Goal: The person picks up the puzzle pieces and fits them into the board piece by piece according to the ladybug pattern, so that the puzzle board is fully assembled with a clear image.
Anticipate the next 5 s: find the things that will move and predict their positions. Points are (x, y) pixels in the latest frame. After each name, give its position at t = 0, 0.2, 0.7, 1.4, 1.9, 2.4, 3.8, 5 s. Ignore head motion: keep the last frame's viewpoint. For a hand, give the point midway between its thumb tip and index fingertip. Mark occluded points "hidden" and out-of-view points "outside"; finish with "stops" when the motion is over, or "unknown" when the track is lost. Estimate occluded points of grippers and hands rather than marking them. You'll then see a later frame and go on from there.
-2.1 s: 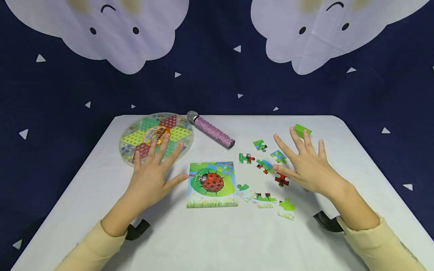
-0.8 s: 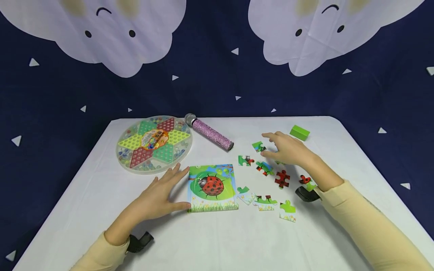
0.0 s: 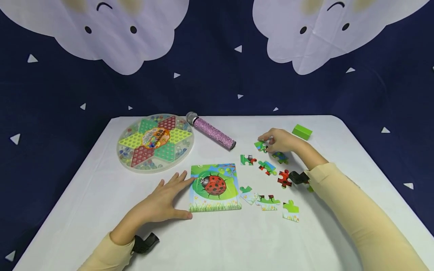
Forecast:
green puzzle piece with ladybug eye: (261, 146) (261, 146) (261, 146) (262, 146) (262, 146) (262, 146) (259, 147) (223, 167)
right hand: (264, 145) (264, 146) (264, 146) (264, 146) (264, 146) (264, 146) (264, 146) (226, 167)

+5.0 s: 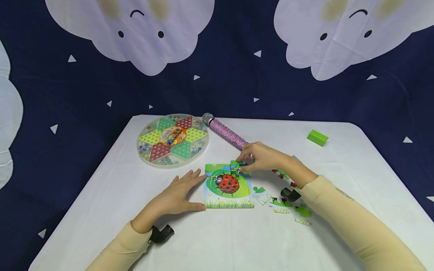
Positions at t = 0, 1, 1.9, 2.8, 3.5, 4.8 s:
green puzzle piece with ladybug eye: (236, 167) (220, 174) (216, 173) (214, 173) stops
right hand: (239, 167) (225, 174) (218, 175) (214, 175) (214, 174) (268, 155)

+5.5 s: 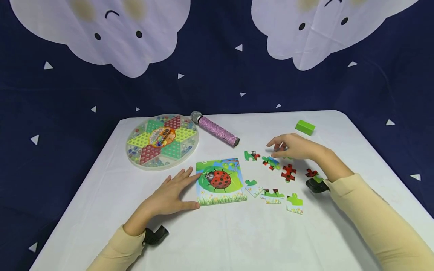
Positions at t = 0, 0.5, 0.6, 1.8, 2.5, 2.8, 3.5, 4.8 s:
blue, green and red puzzle piece: (271, 163) (271, 163) (271, 163) (267, 161) (268, 161) (268, 161) (267, 161) (242, 160)
right hand: (270, 152) (269, 159) (269, 160) (268, 163) (269, 164) (270, 164) (271, 163) (245, 161)

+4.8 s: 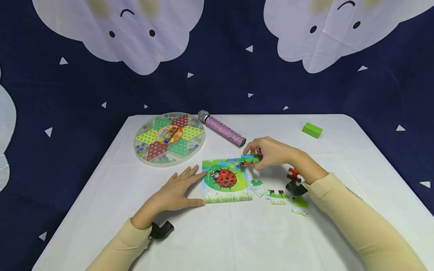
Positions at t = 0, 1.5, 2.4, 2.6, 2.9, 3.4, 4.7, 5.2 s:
blue, green and red puzzle piece: (249, 160) (225, 166) stops
right hand: (251, 161) (224, 169) (225, 171) (225, 170) (224, 171) (223, 170) (239, 154) (262, 147)

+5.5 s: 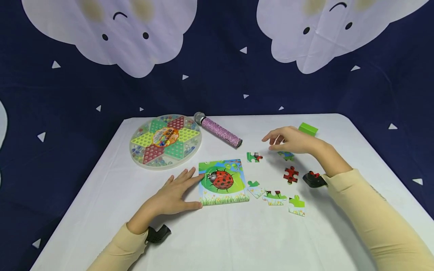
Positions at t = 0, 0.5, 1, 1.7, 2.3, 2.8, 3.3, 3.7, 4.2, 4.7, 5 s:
blue puzzle piece with green leaves: (286, 155) (286, 155) (286, 154) (286, 154) (284, 155) (284, 155) (284, 155) (283, 154) (268, 156) (253, 162) (244, 164)
right hand: (267, 146) (285, 150) (288, 154) (288, 155) (285, 155) (287, 155) (287, 157) (286, 156) (271, 157) (255, 162) (247, 165)

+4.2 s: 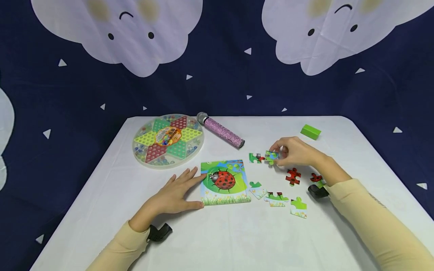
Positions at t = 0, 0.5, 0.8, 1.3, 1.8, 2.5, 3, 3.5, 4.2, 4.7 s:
blue puzzle piece with green leaves: (271, 157) (255, 162) (246, 165) (235, 167) stops
right hand: (274, 158) (257, 163) (249, 165) (239, 168) (236, 170) (235, 170) (236, 170) (236, 170) (242, 161) (259, 154)

